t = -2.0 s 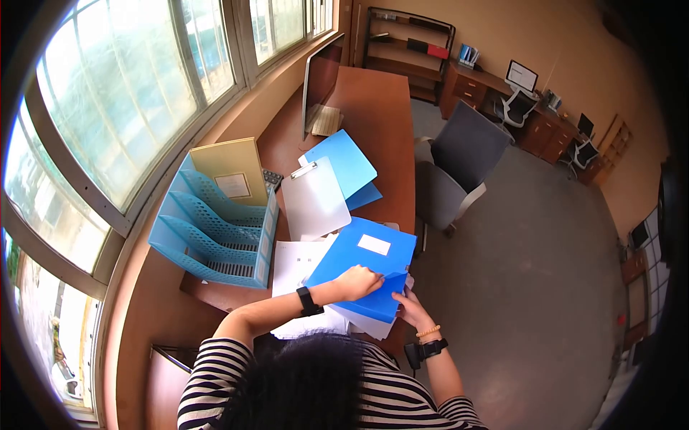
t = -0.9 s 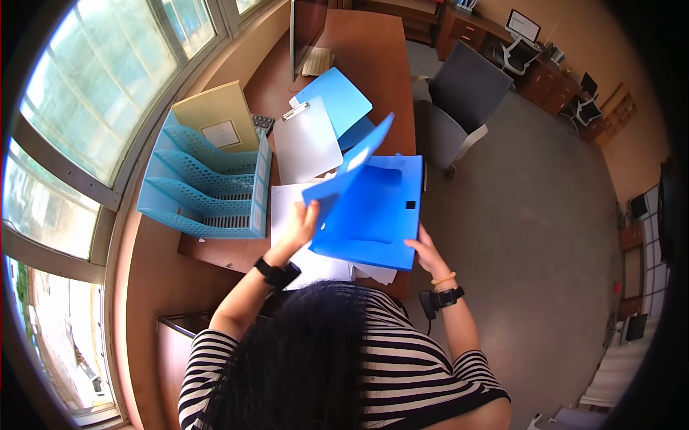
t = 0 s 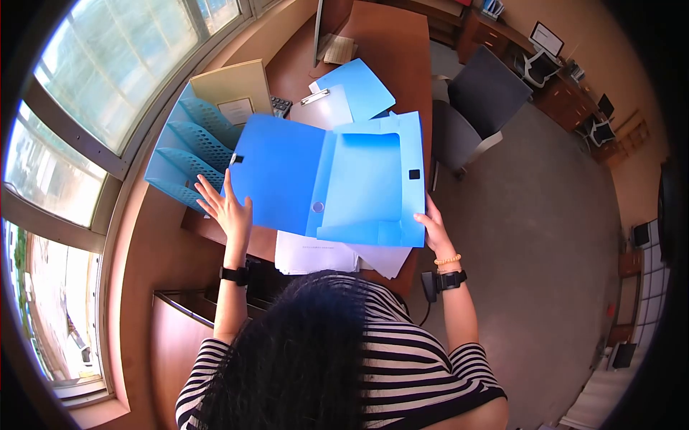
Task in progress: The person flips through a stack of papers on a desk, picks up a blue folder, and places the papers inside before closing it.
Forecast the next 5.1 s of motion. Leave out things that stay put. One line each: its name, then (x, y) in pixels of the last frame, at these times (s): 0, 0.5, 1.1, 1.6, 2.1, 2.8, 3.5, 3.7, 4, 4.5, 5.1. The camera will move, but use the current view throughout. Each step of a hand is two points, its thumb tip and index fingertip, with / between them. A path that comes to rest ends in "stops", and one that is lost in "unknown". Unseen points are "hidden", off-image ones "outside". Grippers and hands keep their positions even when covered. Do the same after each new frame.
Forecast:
blue plastic file box: (344, 183) (323, 188) (325, 180) (321, 172) (318, 173) (319, 172) (316, 174) (315, 173) (315, 170) (311, 158) (308, 156)
stack of white printed papers: (384, 256) (384, 256) (384, 256) (387, 229) (387, 230) (388, 226) (381, 230) (389, 229) (401, 233) (407, 232) (373, 221)
left hand: (245, 198)/(227, 171) (325, 231)/(320, 216) (324, 223)/(319, 214) (317, 212)/(313, 207) (311, 210)/(310, 206) (312, 210)/(311, 207) (311, 211)/(310, 207) (309, 210)/(308, 206) (310, 207)/(308, 207) (300, 188)/(302, 195) (298, 187)/(301, 193)
right hand: (416, 215)/(420, 189) (395, 197)/(393, 189) (421, 236)/(426, 235) (413, 234)/(418, 228) (412, 243)/(410, 243) (406, 242)/(403, 238) (410, 242)/(409, 234) (422, 245)/(421, 239) (434, 258)/(430, 254) (437, 255)/(441, 243) (402, 241)/(402, 229)

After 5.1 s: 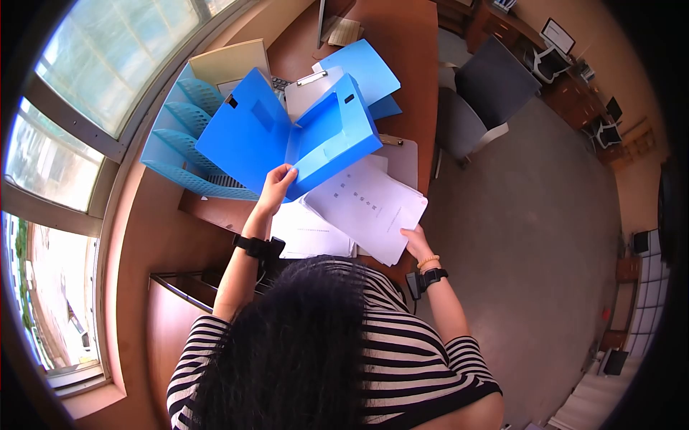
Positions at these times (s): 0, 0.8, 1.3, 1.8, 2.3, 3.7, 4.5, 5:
blue plastic file box: (307, 138) (307, 141) (309, 145) (327, 161) (318, 174) (317, 199) (327, 195) (340, 203)
stack of white printed papers: (368, 207) (369, 209) (378, 207) (456, 212) (474, 202) (371, 194) (376, 193) (374, 184)
left hand: (295, 168)/(298, 175) (297, 172)/(299, 181) (302, 177)/(303, 183) (339, 203)/(337, 200) (319, 199)/(318, 171) (279, 263)/(275, 239) (260, 221)/(238, 202) (283, 271)/(271, 268)
right hand: (402, 228)/(402, 216) (401, 228)/(398, 224) (407, 228)/(402, 221) (472, 250)/(474, 238) (491, 246)/(493, 232) (408, 220)/(402, 214) (413, 216)/(408, 211) (418, 198)/(414, 194)

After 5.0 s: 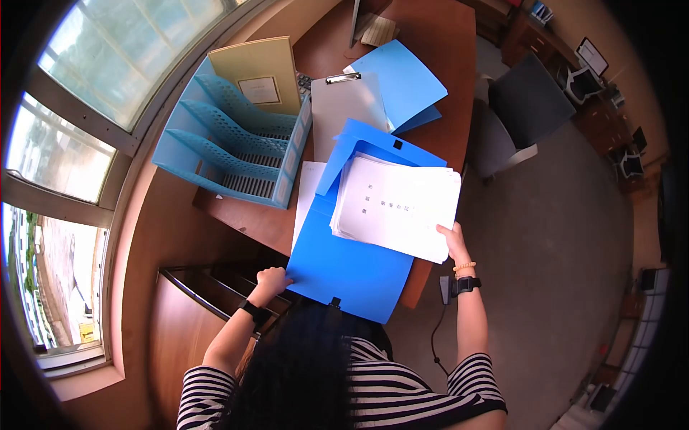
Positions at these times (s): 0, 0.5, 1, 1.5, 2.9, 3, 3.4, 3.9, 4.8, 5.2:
blue plastic file box: (357, 220) (369, 216) (369, 216) (369, 216) (369, 216) (369, 216) (369, 216) (369, 216) (373, 219) (377, 219)
stack of white printed papers: (395, 206) (398, 237) (376, 225) (367, 231) (360, 247) (363, 249) (362, 250) (362, 249) (363, 250) (368, 245)
left hand: (292, 282)/(281, 278) (330, 213)/(325, 199) (311, 231)/(308, 214) (308, 233)/(303, 217) (317, 233)/(306, 224) (320, 235)/(309, 226) (325, 232)/(307, 224) (325, 232)/(308, 235) (322, 214)/(311, 211) (319, 210)/(316, 201)
right hand: (438, 227)/(435, 221) (445, 270)/(442, 261) (408, 260)/(418, 246) (400, 259)/(409, 247) (399, 267)/(394, 266) (402, 268)/(397, 267) (403, 268)/(399, 268) (403, 268)/(399, 268) (407, 270)/(401, 267) (410, 270)/(404, 268)

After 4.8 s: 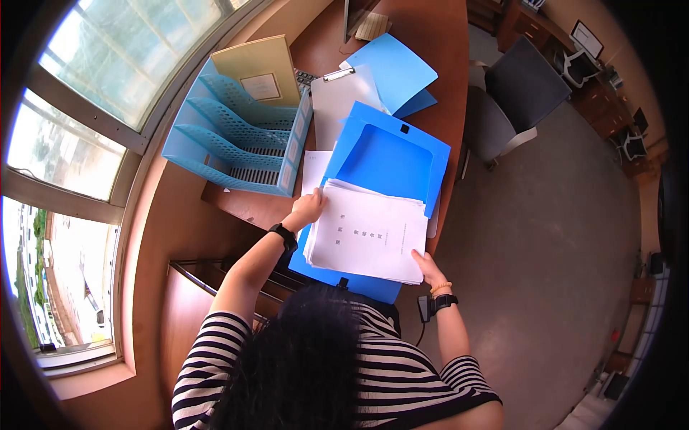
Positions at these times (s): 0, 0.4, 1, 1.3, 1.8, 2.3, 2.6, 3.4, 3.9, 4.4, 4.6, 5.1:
blue plastic file box: (374, 197) (378, 197) (389, 188) (388, 188) (391, 195) (385, 196) (384, 197) (377, 193) (351, 203) (359, 193) (360, 189) (357, 194)
stack of white printed papers: (368, 232) (372, 226) (382, 207) (383, 207) (393, 196) (388, 188) (386, 191) (382, 160) (336, 200) (343, 190) stops
left hand: (326, 198)/(315, 197) (323, 194)/(320, 187) (321, 213)/(317, 211) (326, 219)/(326, 217) (328, 228)/(326, 215) (326, 233)/(326, 226) (329, 236)/(326, 238) (329, 237)/(328, 243) (283, 212)/(284, 221) (289, 175)/(295, 192) (284, 179)/(291, 192) (270, 191)/(292, 200)
right hand: (412, 250)/(406, 249) (416, 249)/(410, 249) (426, 233)/(419, 233) (424, 240)/(415, 237) (430, 232)/(423, 229) (429, 219)/(423, 217) (404, 217)/(389, 226) (399, 181)/(392, 181) (420, 229)/(407, 215) (409, 250)/(396, 227) (415, 224)/(417, 212) (405, 210)/(408, 218)

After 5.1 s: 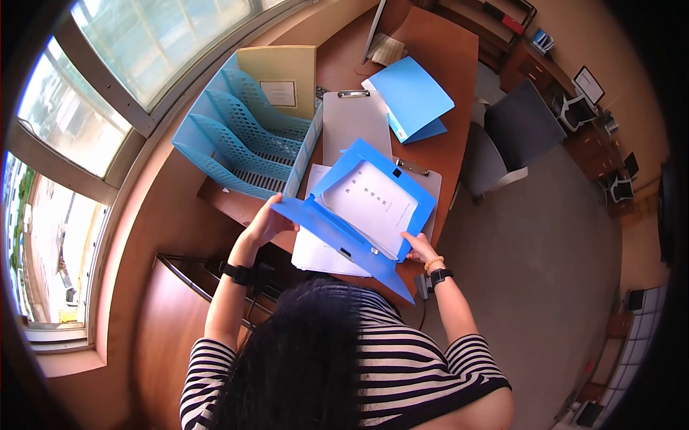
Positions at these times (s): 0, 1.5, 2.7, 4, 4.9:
stack of white printed papers: (371, 204) (390, 228) (414, 226) stops
stack of white printed papers: (326, 247) (301, 256) (242, 165) (362, 216) (374, 210)
left hand: (283, 198)/(302, 210) (316, 226)/(316, 222) (189, 189)/(191, 180) (333, 225)/(328, 199) (341, 213)/(347, 213)
right hand: (403, 233)/(404, 242) (420, 244)/(410, 248) (393, 249)/(391, 262) (388, 247)/(395, 224) (395, 246)/(399, 231)

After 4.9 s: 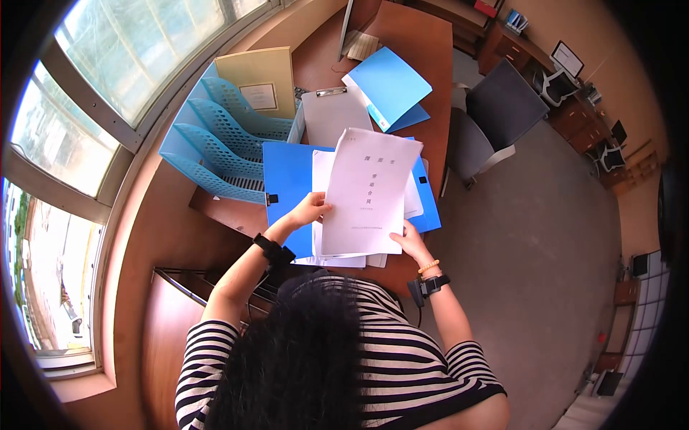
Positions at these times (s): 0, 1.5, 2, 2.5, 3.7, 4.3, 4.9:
stack of white printed papers: (364, 196) (361, 206) (371, 209) (380, 206) (384, 189) (391, 189) (395, 190)
left hand: (332, 205)/(338, 204) (324, 203)/(320, 190) (326, 208)/(322, 197) (336, 210)/(333, 202) (347, 204)/(346, 198) (356, 196)/(355, 183) (361, 195)/(361, 186)
right hand: (390, 233)/(392, 218) (390, 237)/(388, 227) (410, 236)/(409, 228) (419, 231)/(417, 223) (397, 237)/(397, 226) (401, 203)/(404, 194) (398, 212)/(398, 204)

